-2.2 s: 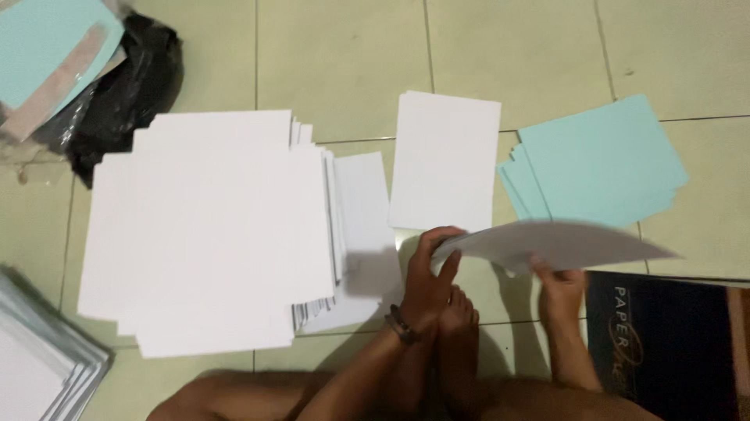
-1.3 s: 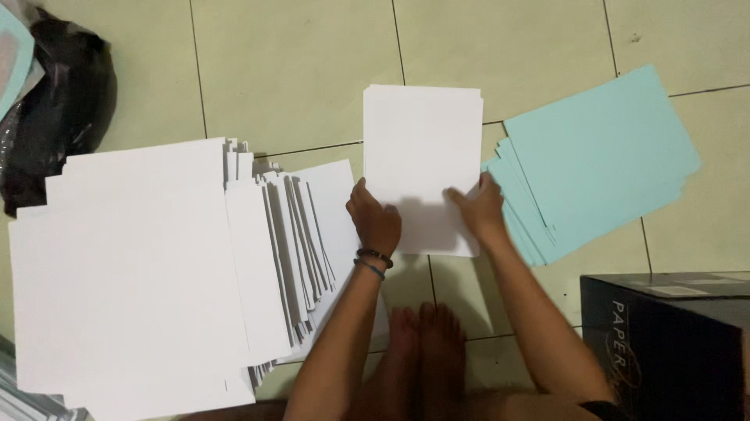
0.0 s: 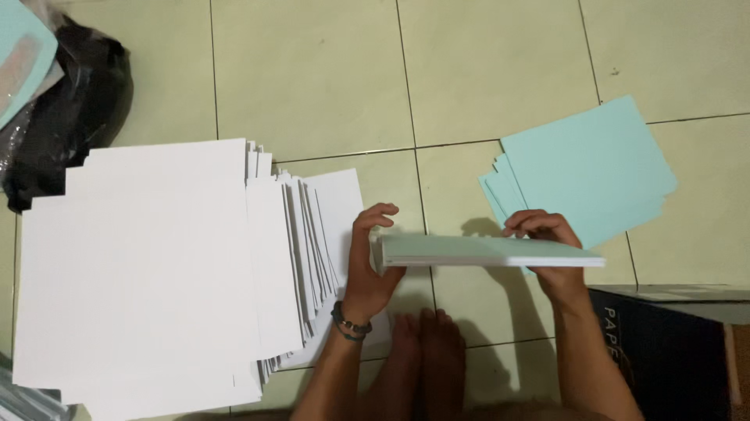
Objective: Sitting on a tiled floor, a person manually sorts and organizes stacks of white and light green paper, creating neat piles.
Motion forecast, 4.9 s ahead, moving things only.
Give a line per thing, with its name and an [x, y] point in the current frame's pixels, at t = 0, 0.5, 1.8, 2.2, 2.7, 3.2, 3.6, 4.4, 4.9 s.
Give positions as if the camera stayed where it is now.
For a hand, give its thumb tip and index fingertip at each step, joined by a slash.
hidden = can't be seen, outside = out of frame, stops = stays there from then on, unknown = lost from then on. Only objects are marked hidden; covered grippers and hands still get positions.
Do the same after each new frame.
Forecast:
white paper bundle: [486, 251] [503, 237] [421, 196] stops
white paper bundle: [158, 281] [158, 281] [158, 281] [158, 281] [162, 284] [153, 280] [180, 299] [427, 305] [416, 310]
light green paper sheet: hidden hidden hidden hidden hidden hidden hidden [583, 167] [497, 210]
left hand: [412, 254]/[393, 232] [418, 250]/[402, 240] [432, 340]/[419, 336] [138, 398]/[132, 385] outside/[187, 397] [168, 400]/[181, 380] [165, 363]/[163, 362] [389, 310]/[391, 281] [383, 305]/[378, 275]
right hand: [516, 265]/[530, 235] [500, 253]/[512, 238] [494, 257]/[506, 255] [430, 253]/[421, 246] [305, 313]/[301, 306] [279, 309]/[287, 282] [331, 323]/[323, 316] [529, 218]/[558, 190] [513, 278]/[496, 272]

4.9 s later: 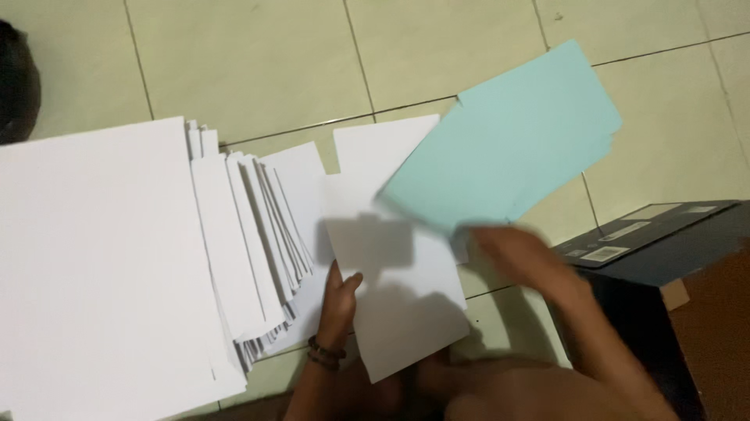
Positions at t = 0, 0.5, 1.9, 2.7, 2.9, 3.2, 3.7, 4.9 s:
white paper bundle: [396, 281] [420, 244] [415, 217] [468, 191] [476, 203] [444, 212] [408, 213] [397, 200]
light green paper sheet: [463, 170] [413, 279] hidden hidden hidden hidden hidden hidden
left hand: [363, 280]/[354, 252] [366, 281]/[368, 266] [366, 263]/[344, 229] [401, 214]/[390, 211] [392, 222]/[386, 219] [364, 236]/[354, 221] [361, 226]/[348, 198] [224, 300]/[157, 277]
right hand: [486, 234]/[469, 231] [439, 289]/[464, 263] [486, 235]/[490, 217] [491, 201]/[508, 186] [495, 213]/[511, 198] [467, 224]/[479, 201] [445, 209]/[461, 187] [264, 303]/[237, 265]

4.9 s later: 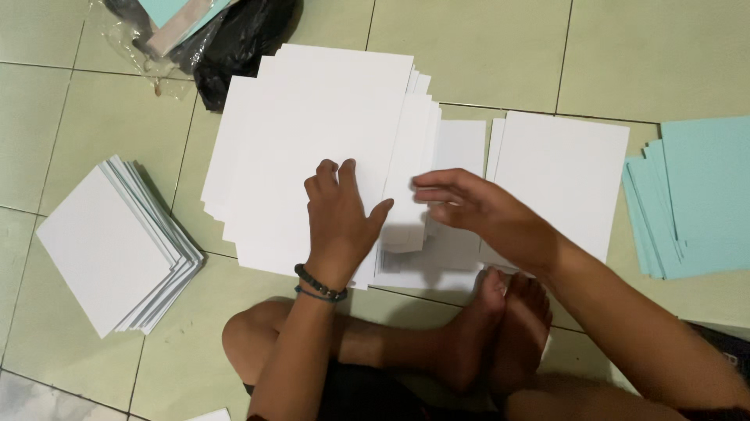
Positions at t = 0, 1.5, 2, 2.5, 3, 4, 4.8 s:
white paper bundle: [328, 158] [328, 157] [328, 168] [366, 171] [547, 280] [522, 266] [580, 215]
light green paper sheet: [709, 181] [709, 181] [709, 181] [709, 181] [709, 181] outside hidden
left hand: [388, 210]/[350, 172] [383, 216]/[335, 162] [325, 202]/[325, 178] [305, 216]/[259, 187] [516, 261]/[512, 238] [492, 264]/[491, 240] [533, 239]/[518, 220]
right hand: [437, 217]/[421, 182] [373, 332]/[357, 286] [360, 214]/[353, 207] [445, 235]/[433, 221] [693, 193]/[703, 183] [666, 218]/[704, 190] [681, 242]/[619, 215]

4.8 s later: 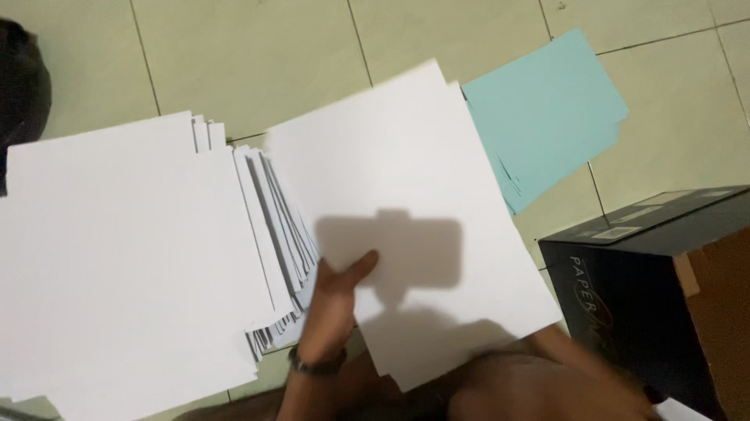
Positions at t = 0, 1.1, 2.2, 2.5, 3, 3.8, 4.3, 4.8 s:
white paper bundle: [410, 222] [450, 217] [432, 208] [443, 182] [410, 166] [406, 179] stops
white paper bundle: [135, 269] [135, 269] [135, 269] [135, 269] [135, 269] [135, 269] [105, 275] [135, 201]
left hand: [384, 259]/[371, 238] [397, 237]/[382, 210] [348, 236]/[347, 232] [370, 222]/[363, 216] [374, 227]/[354, 207] [150, 401]/[155, 363] [142, 333]/[134, 344] [213, 327]/[149, 317]
right hand: [494, 216]/[439, 212] [489, 208]/[499, 189] [465, 211]/[472, 188] [456, 202]/[467, 181] [454, 204]/[463, 195] [206, 290]/[202, 270] [252, 266]/[207, 282] [455, 156]/[454, 143]

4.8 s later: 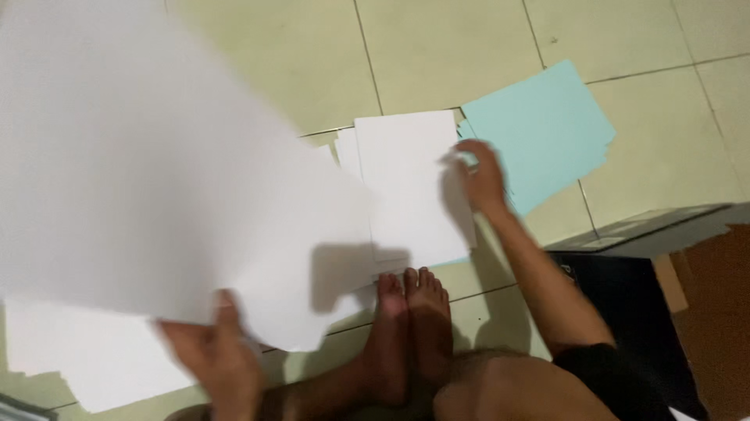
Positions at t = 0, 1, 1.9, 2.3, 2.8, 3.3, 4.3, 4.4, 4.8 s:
white paper bundle: [164, 187] [397, 221] [418, 257] [500, 220] [456, 219] [473, 204] [406, 164] stops
light green paper sheet: [539, 126] [539, 126] [515, 215] [549, 190] [433, 225] hidden hidden hidden hidden
white paper bundle: hidden [145, 255] [145, 255] [145, 255] [145, 255] [145, 255] [145, 255] [147, 252] [174, 259]
left hand: [227, 301]/[171, 288] [362, 276]/[354, 244] [377, 291]/[347, 256] [389, 241]/[388, 233] [398, 261]/[384, 237] [383, 242]/[379, 236] [236, 295]/[197, 270] [213, 300]/[196, 280] [254, 330]/[242, 304]
right hand: [452, 165]/[451, 154] [484, 283]/[480, 277] [479, 261]/[493, 259] [508, 216]/[535, 200] [478, 226]/[484, 212] [463, 232]/[465, 216] [460, 198]/[468, 183] [450, 197]/[455, 181] [272, 252]/[260, 245]

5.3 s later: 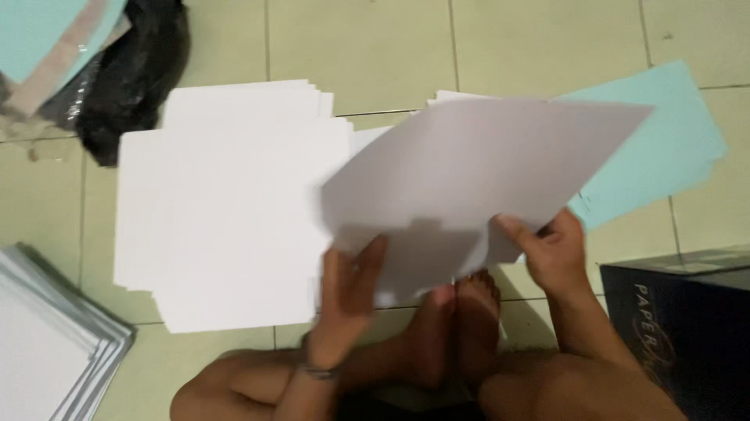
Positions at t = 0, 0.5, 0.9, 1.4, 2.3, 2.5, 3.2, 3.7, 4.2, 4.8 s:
white paper bundle: [469, 181] [526, 205] [522, 190] [438, 182] [460, 247] [450, 252] [528, 221] [528, 225] [521, 190] [489, 171]
light green paper sheet: [650, 140] [650, 140] [650, 140] [638, 127] [547, 193] [518, 212] [540, 149] [482, 216] hidden hidden
left hand: [379, 253]/[371, 226] [445, 209]/[435, 207] [445, 205]/[438, 202] [407, 230]/[402, 211] [417, 260]/[414, 233] [411, 274]/[408, 255] [460, 227]/[437, 208] [428, 236]/[423, 229] [441, 230]/[434, 219] [307, 280]/[306, 261]
right hand: [503, 235]/[506, 212] [546, 214]/[558, 196] [526, 209]/[531, 209] [557, 183]/[587, 158] [513, 330]/[485, 297] [539, 303]/[526, 305] [561, 248]/[582, 234] [543, 232]/[553, 213] [521, 225]/[529, 213] [522, 220]/[528, 217]

